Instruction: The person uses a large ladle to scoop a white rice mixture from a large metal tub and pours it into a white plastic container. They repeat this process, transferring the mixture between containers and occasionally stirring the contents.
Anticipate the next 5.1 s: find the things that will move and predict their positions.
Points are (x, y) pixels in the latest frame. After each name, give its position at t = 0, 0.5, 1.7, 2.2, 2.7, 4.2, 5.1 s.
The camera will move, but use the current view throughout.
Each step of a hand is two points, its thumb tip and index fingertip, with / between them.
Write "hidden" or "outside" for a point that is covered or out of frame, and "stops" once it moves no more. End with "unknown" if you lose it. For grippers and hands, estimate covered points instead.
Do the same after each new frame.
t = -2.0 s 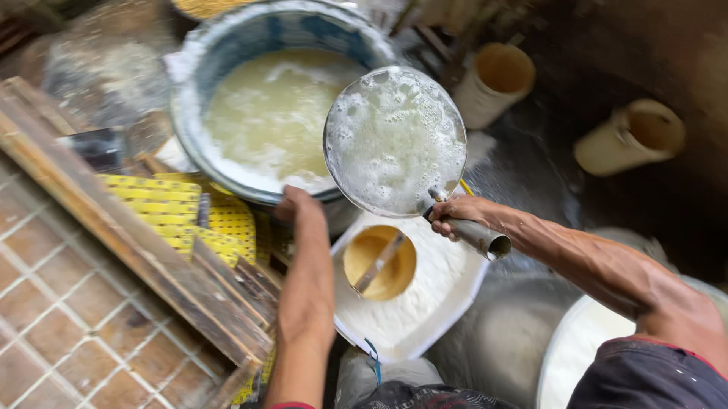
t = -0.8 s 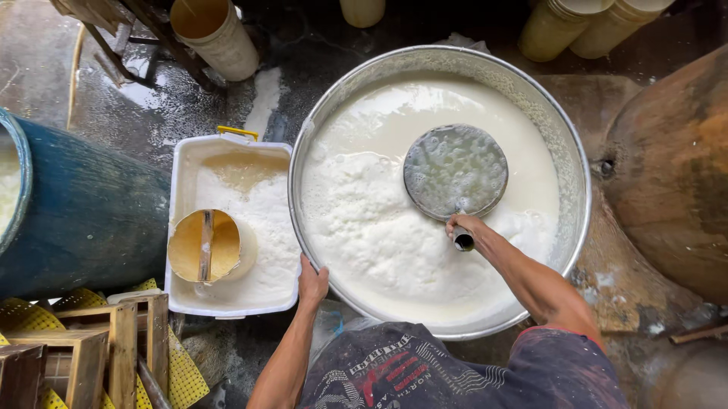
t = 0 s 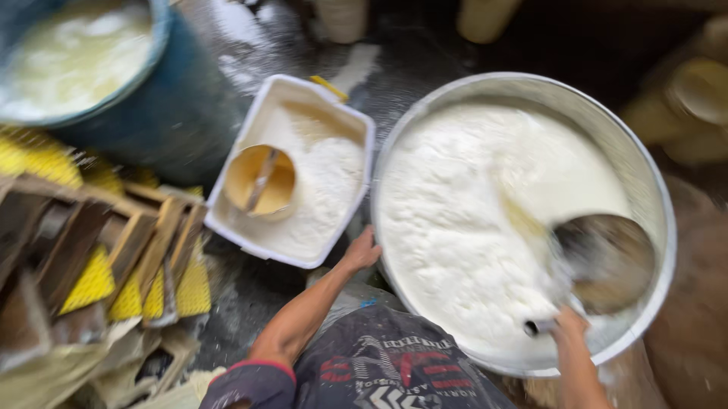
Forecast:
large metal ladle: (601, 266) hidden outside (206, 28) (253, 20) (509, 148) (559, 178)
left hand: (380, 242)/(370, 221) (183, 84)/(187, 117) (191, 81)/(201, 99) (208, 92)/(222, 107) (202, 97)/(215, 116) (363, 195)/(344, 176) (360, 191)/(347, 178)

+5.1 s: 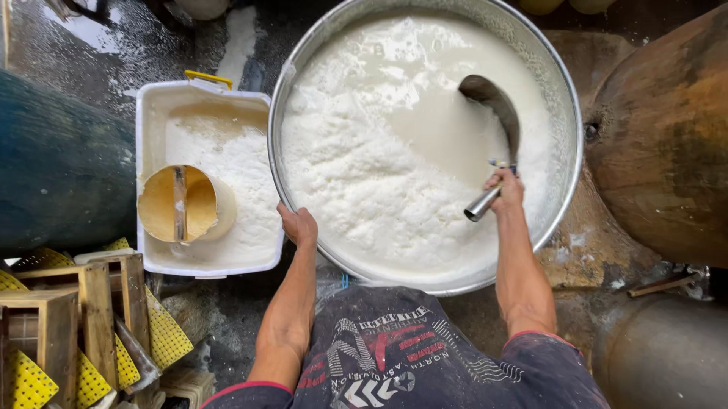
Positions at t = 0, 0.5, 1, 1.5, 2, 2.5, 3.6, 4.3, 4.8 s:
large metal ladle: (500, 119) (396, 68) (369, 109) (486, 148) (499, 138) (418, 47) (446, 123) (457, 133) (385, 58)
left hand: (299, 210)/(279, 199) (297, 209)/(277, 199) (295, 209)/(276, 198) (304, 201)/(284, 191) (299, 174)/(281, 170) (293, 177)/(275, 176) (283, 186)/(263, 182) (288, 192)/(267, 185) (290, 201)/(270, 194)
right hand: (497, 165)/(503, 160) (405, 103)/(409, 97) (396, 129)/(401, 96) (507, 173)/(527, 150) (491, 189)/(494, 187) (419, 97)/(422, 100) (461, 146)/(478, 119) (460, 182)/(461, 179) (400, 108)/(404, 102)

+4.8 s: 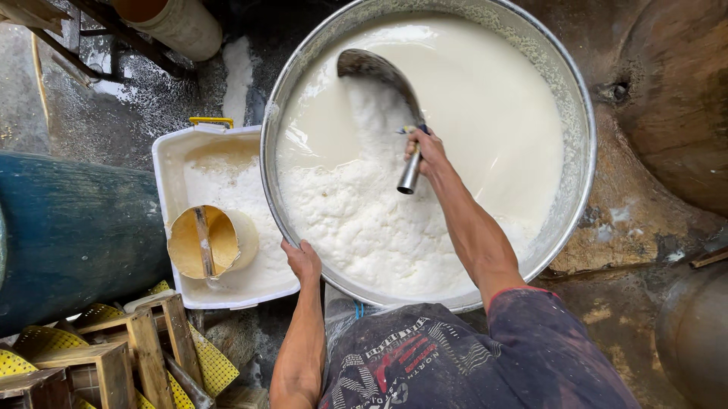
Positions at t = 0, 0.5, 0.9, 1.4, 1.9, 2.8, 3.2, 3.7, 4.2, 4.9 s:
large metal ladle: (389, 84) (360, 144) (439, 164) (526, 201) (453, 139) (371, 160) (446, 182) (516, 203) (455, 144) (356, 153)
left hand: (303, 241)/(284, 235) (309, 246)/(289, 240) (315, 235)/(296, 228) (319, 232)/(301, 225) (313, 234)/(294, 227) (314, 239)/(296, 232) (322, 233)/(305, 225) (326, 228)/(308, 222) (326, 235)/(309, 227) (318, 244)/(300, 237)
right hand: (409, 135)/(414, 127) (384, 161)/(389, 128) (463, 188)/(478, 155) (532, 253)/(543, 238) (455, 192)/(459, 196) (400, 179)/(403, 144) (472, 209)/(485, 174) (520, 261)/(530, 249) (453, 200)/(457, 203) (383, 174)/(389, 138)

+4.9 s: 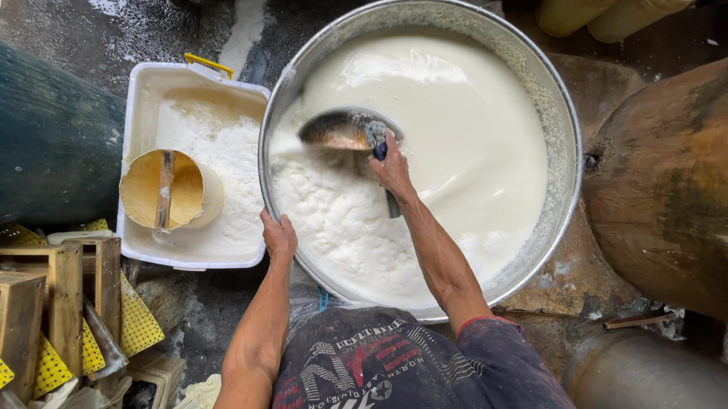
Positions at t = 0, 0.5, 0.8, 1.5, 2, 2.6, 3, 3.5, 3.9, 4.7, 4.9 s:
large metal ladle: (353, 132) (424, 181) (481, 226) (462, 158) (351, 71) (362, 140) (427, 206) (525, 66) outside outside outside
left hand: (284, 217)/(265, 205) (291, 203)/(272, 191) (293, 201)/(270, 189) (289, 204)/(270, 191) (273, 204)/(253, 195) (287, 172)/(266, 163) (164, 118)/(184, 130) outside/(27, 113) (11, 85)/(44, 112) (19, 87)/(52, 103) (22, 88)/(54, 103)
right hand: (374, 160)/(389, 127) (440, 214)/(462, 185) (481, 277)/(506, 259) (445, 210)/(447, 216) (372, 120)/(379, 105) (372, 160)/(391, 136) (426, 222)/(440, 215) (460, 148)/(469, 151) (278, 38)/(281, 40) outside (79, 17)/(82, 20)

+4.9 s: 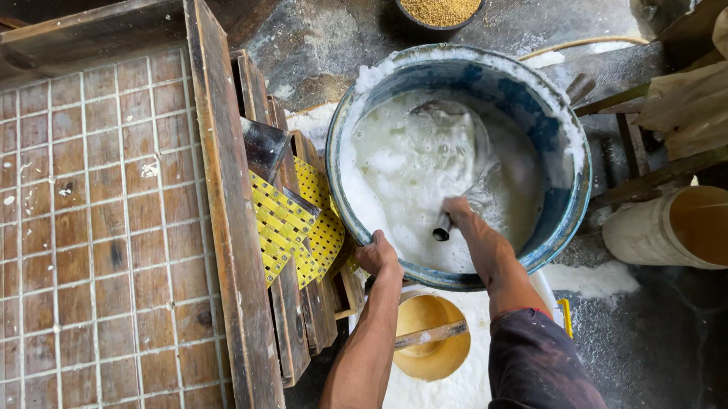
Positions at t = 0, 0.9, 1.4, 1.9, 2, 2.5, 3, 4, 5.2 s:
large metal ladle: (447, 150) (460, 197) outside outside outside outside outside (645, 198) (464, 141)
left hand: (377, 233)/(376, 248) (375, 238)/(375, 248) (339, 208)/(325, 215) outside outside outside (461, 372)/(449, 357) (451, 207)/(438, 222) (446, 214)/(440, 226)
right hand: (440, 200)/(439, 203) (467, 275)/(469, 281) outside outside outside outside outside (569, 278)/(568, 284) (463, 191)/(465, 194)

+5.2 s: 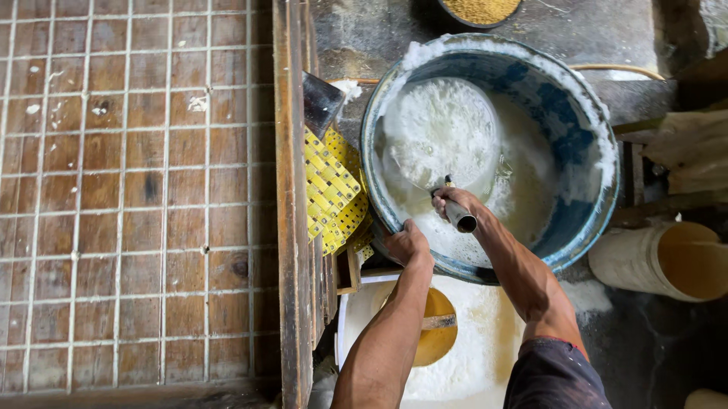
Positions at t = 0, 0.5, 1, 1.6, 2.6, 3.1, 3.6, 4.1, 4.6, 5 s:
large metal ladle: (441, 136) (507, 216) outside outside outside outside outside outside outside outside
left hand: (409, 221)/(405, 231) (392, 219)/(383, 231) (367, 207)/(347, 206) outside outside outside outside outside outside outside
right hand: (436, 192)/(438, 195) (506, 304)/(508, 315) outside outside outside outside outside outside outside outside

